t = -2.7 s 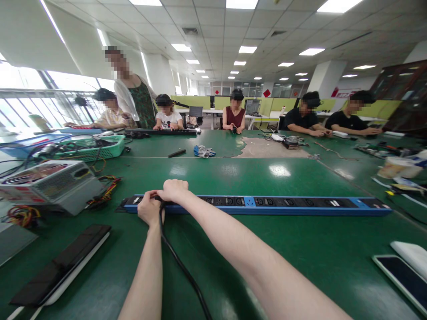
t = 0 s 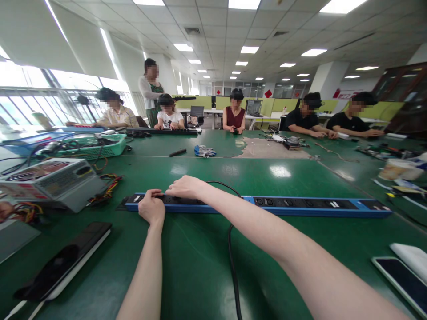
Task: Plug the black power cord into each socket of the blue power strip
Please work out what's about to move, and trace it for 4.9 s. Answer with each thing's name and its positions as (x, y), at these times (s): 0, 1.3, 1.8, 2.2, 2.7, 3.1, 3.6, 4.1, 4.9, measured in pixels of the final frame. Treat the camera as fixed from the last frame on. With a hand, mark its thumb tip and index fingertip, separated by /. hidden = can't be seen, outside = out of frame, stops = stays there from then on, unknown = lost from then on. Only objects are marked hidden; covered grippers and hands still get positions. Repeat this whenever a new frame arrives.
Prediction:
black power cord: (230, 231) (224, 228) (224, 228) (231, 227) (232, 226) (232, 227) (230, 226) (231, 224) (234, 219)
left hand: (154, 199)/(160, 191) (157, 198)/(163, 191) (166, 194)/(169, 190) (164, 196)/(171, 191) (165, 196)/(172, 191) (176, 194)/(180, 192) (179, 195)/(182, 193) (179, 194)/(183, 192) (215, 195)/(217, 195)
right hand: (174, 194)/(173, 196) (174, 199)/(174, 200) (174, 195)/(174, 196) (186, 194)/(185, 195) (187, 198)/(187, 199) (187, 197)/(187, 198) (184, 198)/(185, 200) (189, 181)/(187, 182) (292, 127)/(285, 123)

